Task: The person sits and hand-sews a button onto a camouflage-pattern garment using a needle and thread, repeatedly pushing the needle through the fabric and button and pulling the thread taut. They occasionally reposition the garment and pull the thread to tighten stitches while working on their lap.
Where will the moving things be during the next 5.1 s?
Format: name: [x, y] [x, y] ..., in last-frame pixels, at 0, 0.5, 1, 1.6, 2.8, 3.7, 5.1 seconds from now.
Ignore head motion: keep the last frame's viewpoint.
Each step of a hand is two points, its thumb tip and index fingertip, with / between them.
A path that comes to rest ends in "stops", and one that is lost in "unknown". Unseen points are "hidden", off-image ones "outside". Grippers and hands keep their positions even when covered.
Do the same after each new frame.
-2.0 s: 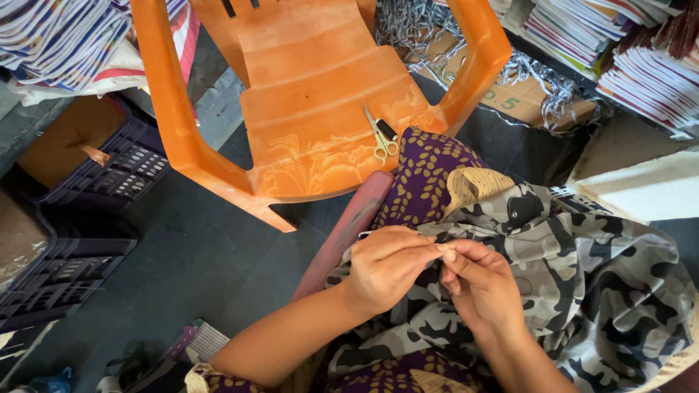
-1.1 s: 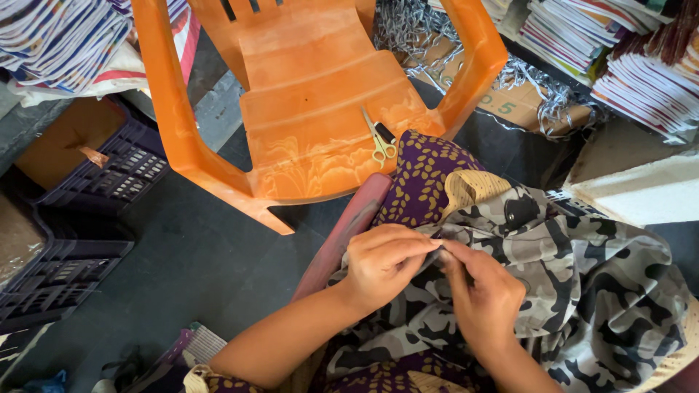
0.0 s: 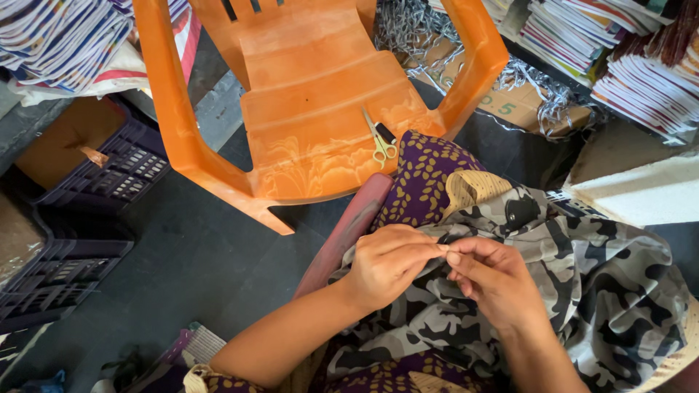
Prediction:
camouflage-pattern garment: [548, 284] [545, 287] [546, 288] [552, 286] [485, 300] [491, 303] [497, 299]
sewing needle with thread: hidden [443, 237] [441, 240] [439, 243] hidden [436, 225] hidden
small black button: hidden hidden hidden hidden [432, 226] [436, 236] [437, 239]
left hand: [430, 253]/[438, 247] [427, 237]/[427, 234] [428, 240]/[425, 237] [431, 239]/[429, 237] [425, 234]/[423, 218] [429, 240]/[428, 228] [429, 243]/[431, 235]
right hand: [455, 255]/[448, 250] [454, 252]/[453, 240] [454, 262]/[448, 241] [449, 253]/[443, 249] [480, 223]/[479, 211] [440, 215]/[438, 222] [464, 176]/[458, 180]

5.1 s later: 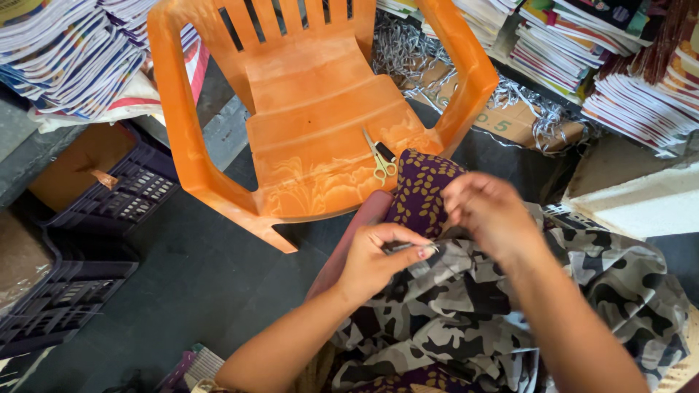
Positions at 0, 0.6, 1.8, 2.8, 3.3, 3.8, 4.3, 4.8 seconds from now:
camouflage-pattern garment: [491, 306] [512, 289] [513, 293] [514, 289] [513, 291] stops
sewing needle with thread: hidden hidden hidden [501, 158] [483, 180] [462, 206] [438, 237] hidden
right hand: [456, 189]/[451, 192] [528, 152]/[539, 122] [509, 185]/[490, 164] [505, 162]/[504, 159] [540, 186]/[533, 154] [444, 255]/[437, 248] [451, 239]/[447, 237] [457, 214]/[445, 210]

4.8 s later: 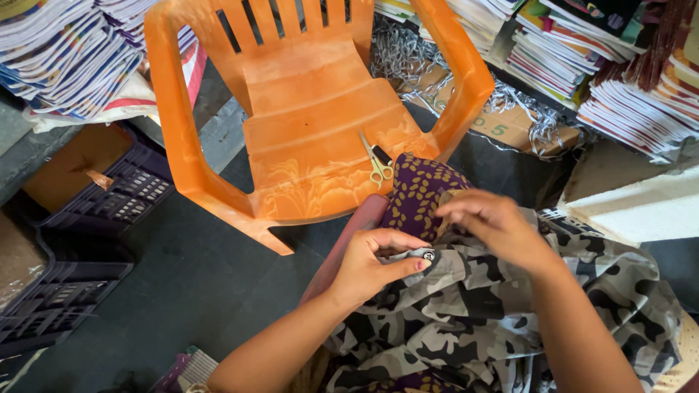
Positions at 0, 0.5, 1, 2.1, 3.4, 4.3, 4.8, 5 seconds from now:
camouflage-pattern garment: [508, 303] [497, 306] [511, 289] [523, 238] [535, 286] stops
small black button: [428, 257] [429, 259] hidden hidden [441, 289] [441, 288] [440, 286] [438, 283]
left hand: [423, 265]/[425, 248] [424, 267]/[426, 251] [437, 292]/[438, 283] [444, 302]/[441, 294] [432, 295]/[439, 283] [435, 294]/[438, 283] [432, 293]/[435, 280] [430, 291]/[433, 278]
right hand: [455, 219]/[443, 215] [482, 224]/[471, 218] [542, 209]/[540, 213] [458, 275]/[459, 270] [464, 293]/[446, 286] [462, 288]/[447, 283] [457, 282]/[446, 279] [454, 279]/[444, 268]

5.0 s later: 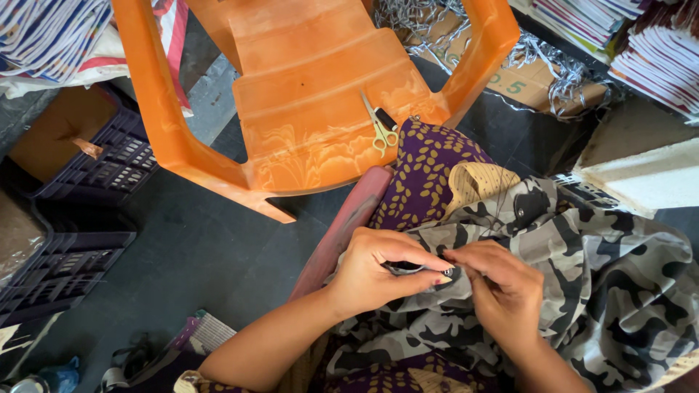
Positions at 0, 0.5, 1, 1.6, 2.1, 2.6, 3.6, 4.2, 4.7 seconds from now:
camouflage-pattern garment: [559, 278] [563, 278] [560, 279] [556, 282] [552, 282] [587, 297] [566, 330] [572, 327] [533, 319]
small black button: [448, 272] [452, 279] [451, 275] [451, 273] [446, 265] [441, 252] hidden hidden [432, 242]
left hand: [439, 281]/[442, 268] [442, 286]/[446, 272] [443, 283]/[448, 270] [441, 281]/[445, 267] [437, 276]/[442, 259] [435, 261]/[434, 243] [437, 274]/[446, 252] [437, 260]/[444, 247] [429, 249]/[433, 236]
right hand: [465, 262]/[454, 252] [477, 271]/[467, 264] [478, 275]/[466, 264] [474, 264]/[459, 261] [464, 260]/[454, 256] [455, 264]/[463, 255] [455, 269]/[457, 272] [473, 279]/[464, 289] outside

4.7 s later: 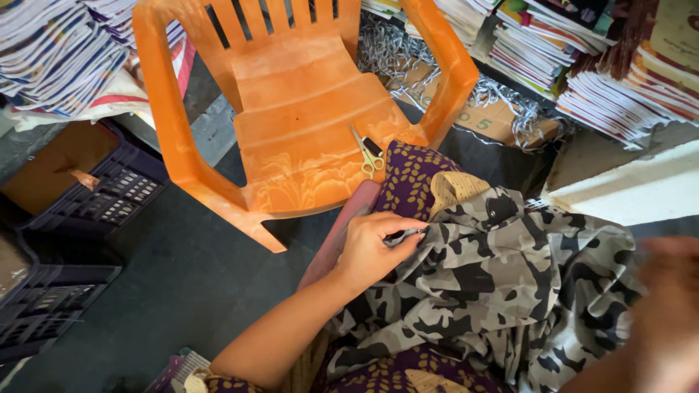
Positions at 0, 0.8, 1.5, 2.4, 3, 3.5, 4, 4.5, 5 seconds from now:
camouflage-pattern garment: [508, 286] [497, 287] [513, 284] [531, 278] [530, 278] [525, 278] [528, 276] [523, 277] [529, 280]
left hand: [419, 236]/[422, 225] [419, 232]/[421, 219] [419, 231]/[422, 219] [421, 236]/[427, 222] [419, 235]/[426, 224] [413, 233]/[425, 229] [421, 256]/[425, 251] [416, 240]/[419, 242] [426, 258]/[424, 254]
right hand: [647, 238]/[650, 227] [525, 282]/[524, 273] [623, 292]/[629, 279] [439, 248]/[437, 243] [438, 248]/[437, 240] [430, 245]/[428, 239] [433, 245]/[426, 246] [438, 248]/[439, 234] [445, 250]/[441, 240]

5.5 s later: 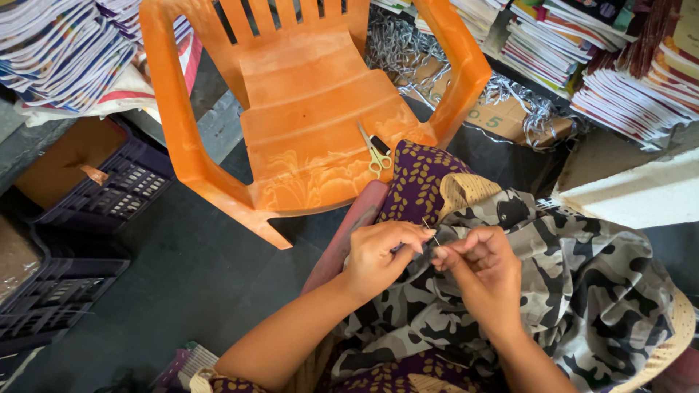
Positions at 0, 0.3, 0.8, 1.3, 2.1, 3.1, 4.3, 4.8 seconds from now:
camouflage-pattern garment: [537, 289] [485, 311] [489, 300] [476, 302] [501, 291] [501, 284] [498, 275] [504, 280]
small black button: hidden [431, 242] [430, 246] [428, 246] [427, 254] stops
left hand: [420, 239]/[414, 244] [418, 240]/[414, 246] [417, 243]/[414, 246] [416, 242]/[410, 245] [423, 253]/[421, 251] [427, 267]/[417, 256] [422, 263]/[404, 231] [424, 266]/[408, 223]
right hand: [445, 252]/[464, 246] [460, 239]/[467, 222] [457, 215]/[439, 239] [437, 219]/[432, 226] [536, 133]/[533, 132] [610, 104]/[613, 106] [608, 86]/[602, 91] [533, 140]/[527, 143]

